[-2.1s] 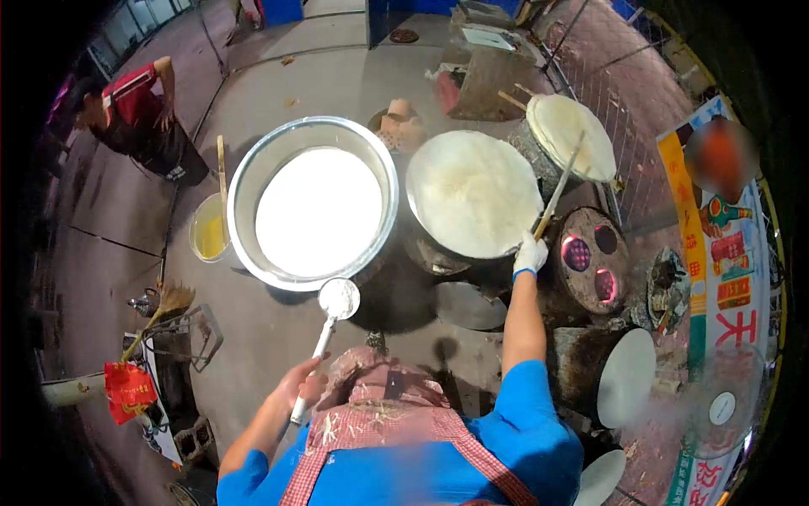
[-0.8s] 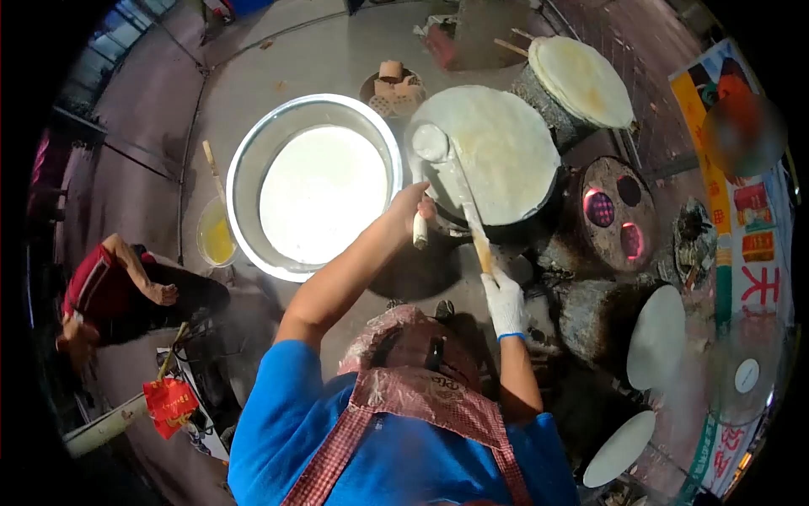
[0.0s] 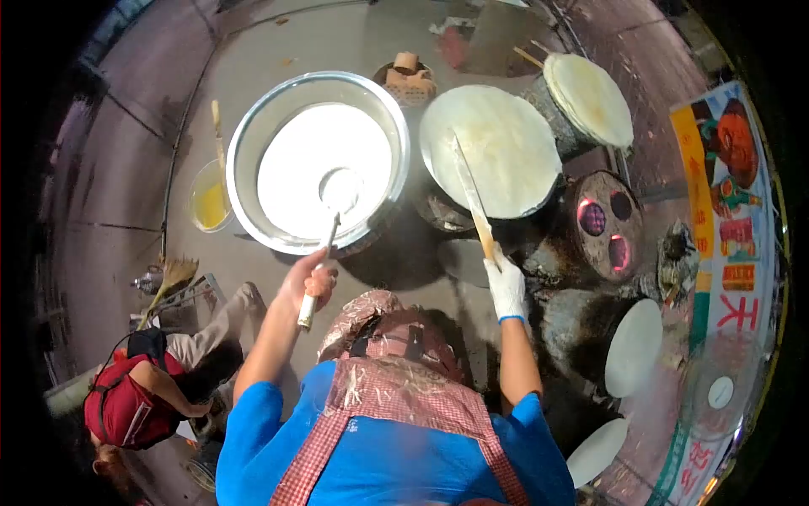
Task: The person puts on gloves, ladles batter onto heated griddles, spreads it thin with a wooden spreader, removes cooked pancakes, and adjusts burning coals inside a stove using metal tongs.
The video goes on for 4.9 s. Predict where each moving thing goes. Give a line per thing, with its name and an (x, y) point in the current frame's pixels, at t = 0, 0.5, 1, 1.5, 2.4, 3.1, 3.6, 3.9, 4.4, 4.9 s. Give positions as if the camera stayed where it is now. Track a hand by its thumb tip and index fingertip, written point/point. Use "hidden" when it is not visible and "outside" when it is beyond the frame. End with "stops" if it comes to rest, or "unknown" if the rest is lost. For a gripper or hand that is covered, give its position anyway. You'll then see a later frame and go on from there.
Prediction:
metal ladle with white handle: (331, 231) (297, 239) (286, 227) (152, 102) (483, 390) outside outside (529, 468) stops
long batter-coated wooden spreader: (474, 200) (461, 177) (329, 225) (292, 112) (433, 422) outside outside outside outside outside
left hand: (321, 246)/(315, 268) (291, 272)/(299, 261) (284, 230)/(284, 235) (148, 117)/(153, 125) (478, 380)/(472, 390) outside outside (521, 453)/(532, 458) (520, 453)/(532, 458) (513, 455)/(530, 457)
right hand: (490, 260)/(498, 246) (494, 250)/(505, 235) (356, 248)/(369, 247) (316, 197)/(336, 181) (394, 449)/(397, 446) outside outside outside outside outside

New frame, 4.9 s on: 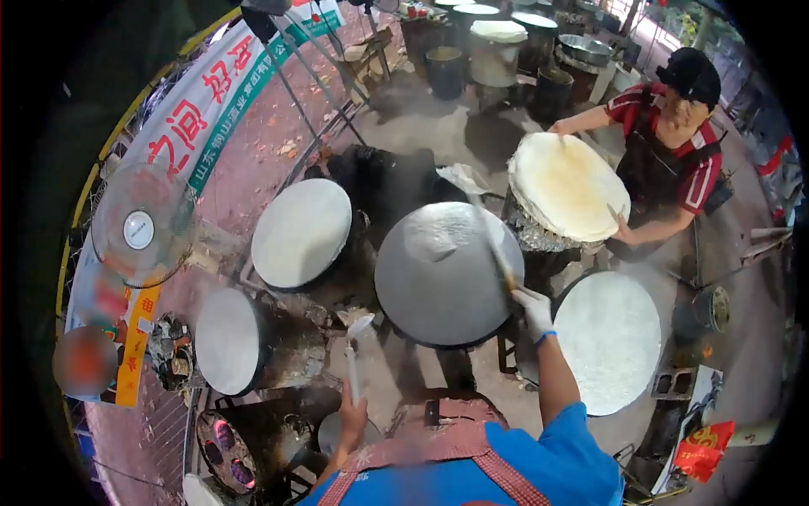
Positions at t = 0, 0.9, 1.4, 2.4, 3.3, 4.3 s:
metal ladle with white handle: (351, 357) (342, 393) (335, 405) (339, 432) (321, 449) (351, 433)
long batter-coated wooden spreader: (494, 249) (441, 283) (448, 266) (426, 261) (472, 348) (491, 322)
left hand: (362, 398)/(345, 375) (367, 427)/(344, 413) (365, 435)/(344, 422) (369, 459)/(344, 448) (335, 480)/(329, 470) (348, 462)/(349, 479)
right hand: (508, 297)/(504, 294) (497, 294)/(497, 297) (502, 273)/(502, 275) (495, 270)/(491, 269) (476, 407)/(483, 394) (506, 376)/(511, 371)

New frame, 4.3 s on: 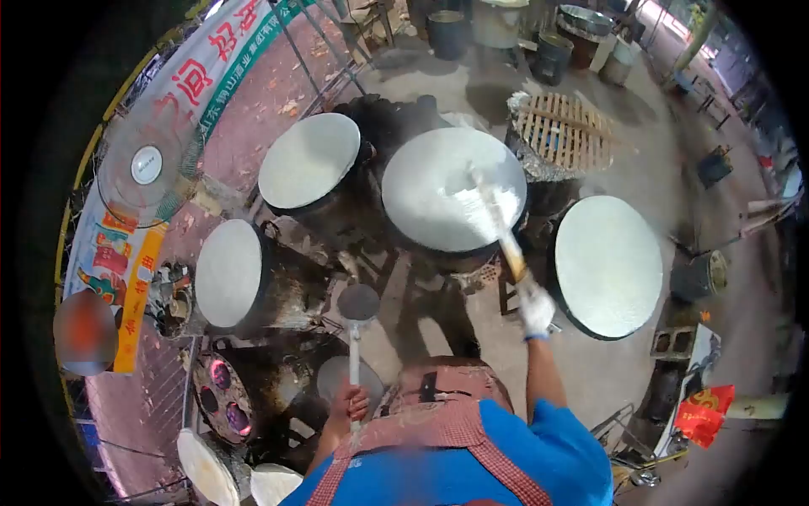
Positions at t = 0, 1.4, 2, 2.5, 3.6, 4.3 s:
metal ladle with white handle: (355, 344) (344, 346) (410, 228) (386, 279) outside outside
long batter-coated wooden spreader: (498, 225) (509, 180) (501, 229) (475, 219) (372, 502) outside
left hand: (351, 379)/(351, 399) (347, 372)/(349, 362) (423, 240)/(416, 238) (380, 303)/(393, 294) outside outside
right hand: (515, 280)/(519, 278) (525, 219)/(528, 215) (522, 274)/(527, 262) (506, 294)/(517, 270) (378, 467)/(369, 462) outside

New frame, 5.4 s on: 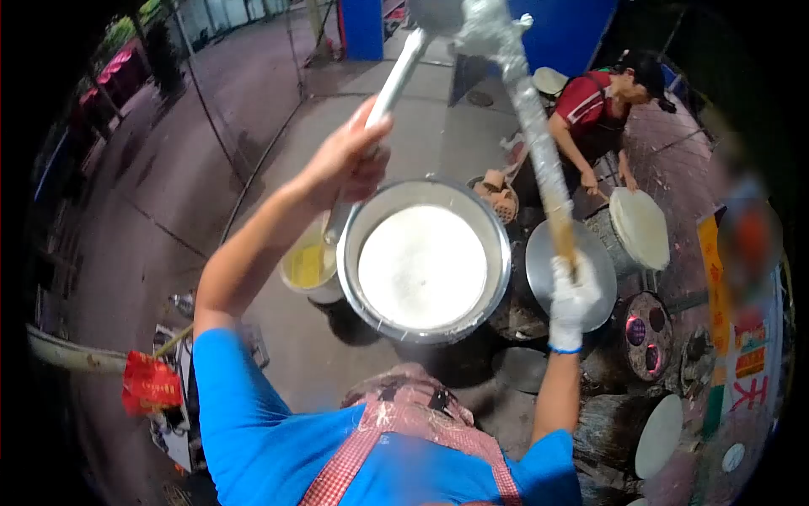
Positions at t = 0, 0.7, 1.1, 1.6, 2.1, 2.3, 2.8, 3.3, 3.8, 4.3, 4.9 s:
metal ladle with white handle: (394, 82) (506, 295) (599, 265) (597, 232) (507, 274) (510, 275) (510, 280) (472, 307) (460, 318) (452, 328) (440, 339)
long batter-coated wooden spreader: (537, 145) (532, 349) (626, 320) (605, 294) (601, 286) (607, 286) (595, 263) (597, 268) (614, 258) (587, 263) (580, 295)
left hand: (392, 129)/(398, 114) (498, 290)/(509, 300) (593, 285)/(591, 279) (575, 255)/(588, 234) (482, 307)/(490, 281) (485, 309)/(492, 283) (489, 319)/(490, 291) (469, 350)/(458, 324) (466, 359)/(451, 336) (461, 369)/(446, 347) (453, 383)/(434, 361)
right hand: (553, 264)/(561, 254) (545, 398)/(549, 397) (616, 378)/(625, 370) (599, 332)/(603, 329) (588, 317)/(588, 315) (597, 315)/(596, 314) (595, 311)/(591, 309) (611, 313)/(606, 312) (621, 292)/(620, 298) (610, 296)/(609, 302) (617, 318)/(617, 322)

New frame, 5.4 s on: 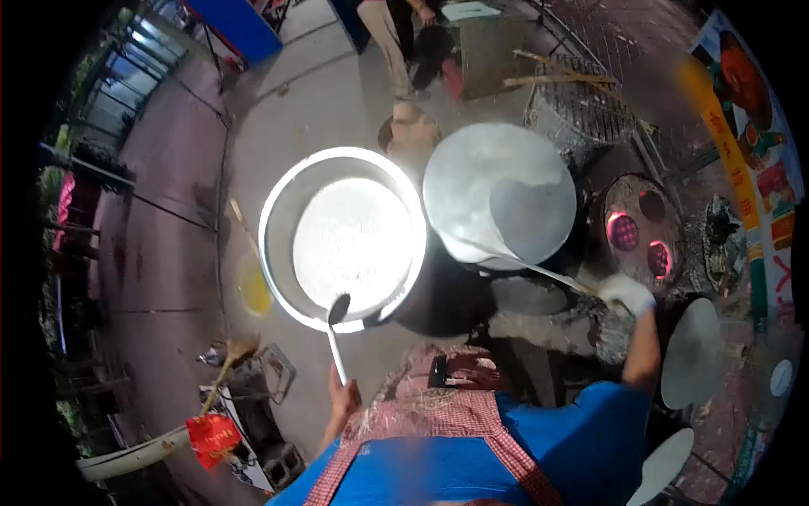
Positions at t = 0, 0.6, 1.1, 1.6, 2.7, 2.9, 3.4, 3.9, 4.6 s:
metal ladle with white handle: (334, 340) (308, 352) (328, 350) (358, 336) (361, 341) (359, 333) (391, 272) (467, 247) (354, 310)
long batter-coated wooden spreader: (525, 264) (508, 285) (525, 266) (488, 262) (540, 254) (506, 228) (559, 216) (508, 261) (397, 293)
left hand: (352, 381)/(333, 361) (319, 392)/(308, 367) (332, 397)/(328, 373) (352, 383)/(353, 361) (362, 378)/(360, 377) (355, 366)/(352, 376) (391, 301)/(385, 314) (465, 268)/(461, 277) (355, 323)/(351, 334)
right hand: (594, 301)/(588, 299) (498, 349)/(510, 340) (514, 319)/(522, 313) (518, 317)/(524, 311) (553, 289)/(546, 291) (522, 295)/(523, 290) (570, 280)/(574, 275) (517, 325)/(525, 315) (413, 342)/(422, 324)

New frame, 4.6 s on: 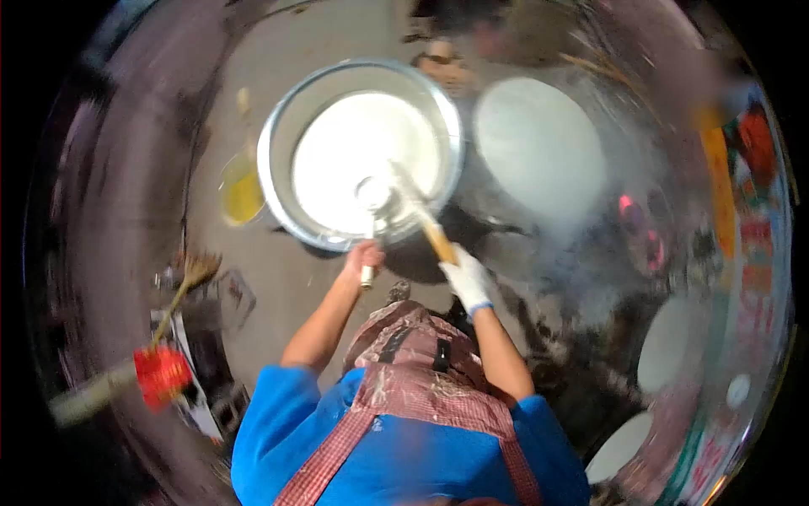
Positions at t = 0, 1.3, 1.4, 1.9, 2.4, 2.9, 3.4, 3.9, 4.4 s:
long batter-coated wooden spreader: (422, 215) (424, 238) stops
long metal tongs: hidden (585, 285) (588, 283) (597, 298) (723, 357) (745, 262) (742, 248) (739, 247) (759, 273)
glowing honeycomb coal briquette: (629, 210) (629, 210) (629, 210) (629, 210) (629, 210) (629, 210) (629, 210) (629, 210) (658, 246)
left hand: (372, 239)/(365, 250) (404, 354)/(396, 356) (408, 353)/(402, 355) (401, 372)/(396, 373) (441, 343)/(440, 336) (473, 372)/(471, 369) (449, 373)/(445, 371) (466, 372)/(461, 369) (475, 363)/(470, 360)
right hand: (444, 267)/(452, 250) (576, 274)/(584, 280) (578, 278)/(588, 282) (585, 301)/(596, 299) (741, 364)/(749, 357) (773, 258)/(776, 243) (772, 227)/(773, 212) (767, 219)/(763, 214) (789, 251)/(786, 246)

